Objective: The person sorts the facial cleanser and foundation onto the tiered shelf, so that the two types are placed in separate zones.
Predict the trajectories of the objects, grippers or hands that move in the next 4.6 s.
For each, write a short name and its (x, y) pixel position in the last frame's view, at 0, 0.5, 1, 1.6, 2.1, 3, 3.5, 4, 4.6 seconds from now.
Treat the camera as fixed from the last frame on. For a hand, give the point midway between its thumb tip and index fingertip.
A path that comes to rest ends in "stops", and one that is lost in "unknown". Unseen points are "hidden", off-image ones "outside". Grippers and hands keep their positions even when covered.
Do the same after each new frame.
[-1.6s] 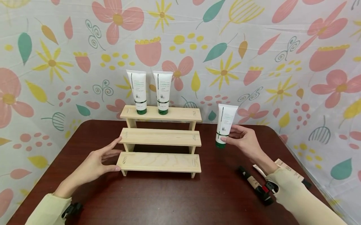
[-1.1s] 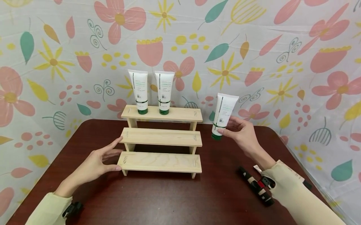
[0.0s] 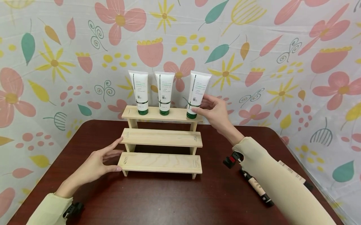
right hand: (200, 102) (196, 102) (194, 102) (193, 101) (199, 102) (238, 132) (255, 157) (262, 172) (266, 182)

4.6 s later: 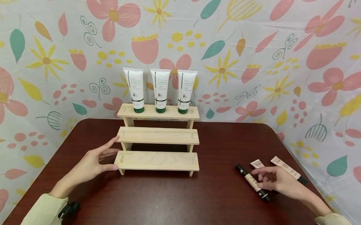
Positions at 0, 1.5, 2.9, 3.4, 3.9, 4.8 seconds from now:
black and beige foundation tube: (252, 182) (245, 179) (229, 168) (221, 163) (205, 154) (171, 139)
right hand: (262, 178) (252, 178) (237, 170) (225, 164) (209, 157) (174, 141)

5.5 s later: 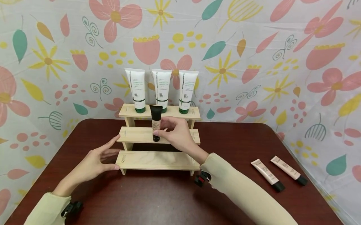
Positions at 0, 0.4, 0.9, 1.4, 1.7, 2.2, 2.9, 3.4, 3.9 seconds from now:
black and beige foundation tube: (156, 124) (147, 121) (139, 121) stops
right hand: (160, 127) (151, 125) (144, 124) (142, 124) (142, 125) (145, 126) (163, 125) (182, 128) (204, 136)

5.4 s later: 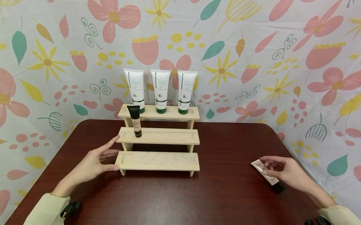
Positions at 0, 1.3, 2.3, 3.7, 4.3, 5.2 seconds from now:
beige BB cream tube with black cap: (267, 176) (267, 175) (259, 174) (248, 170) (234, 162) (209, 150)
right hand: (268, 166) (274, 172) (267, 172) (255, 170) (242, 162) (217, 151)

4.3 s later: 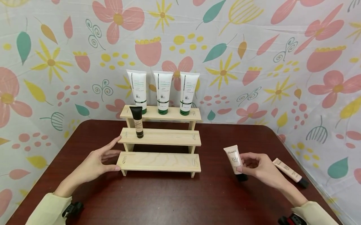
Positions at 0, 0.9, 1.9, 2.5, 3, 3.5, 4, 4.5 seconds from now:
beige BB cream tube with black cap: (236, 163) (212, 151) (184, 135) (168, 127) (163, 124) (160, 125) stops
right hand: (243, 164) (219, 152) (191, 136) (174, 129) (169, 126) stops

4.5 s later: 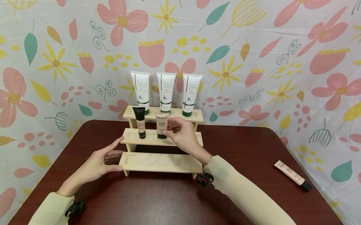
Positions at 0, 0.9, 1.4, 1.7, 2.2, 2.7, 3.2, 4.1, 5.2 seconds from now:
pinkish BB cream tube with black cap: (293, 175) (293, 175) (293, 175) (293, 175) (293, 175) (293, 175) (291, 174) (285, 176) (283, 175)
right hand: (169, 127) (198, 129) (230, 134) (252, 139) (279, 155) (294, 168) (296, 173) (292, 173) (291, 174)

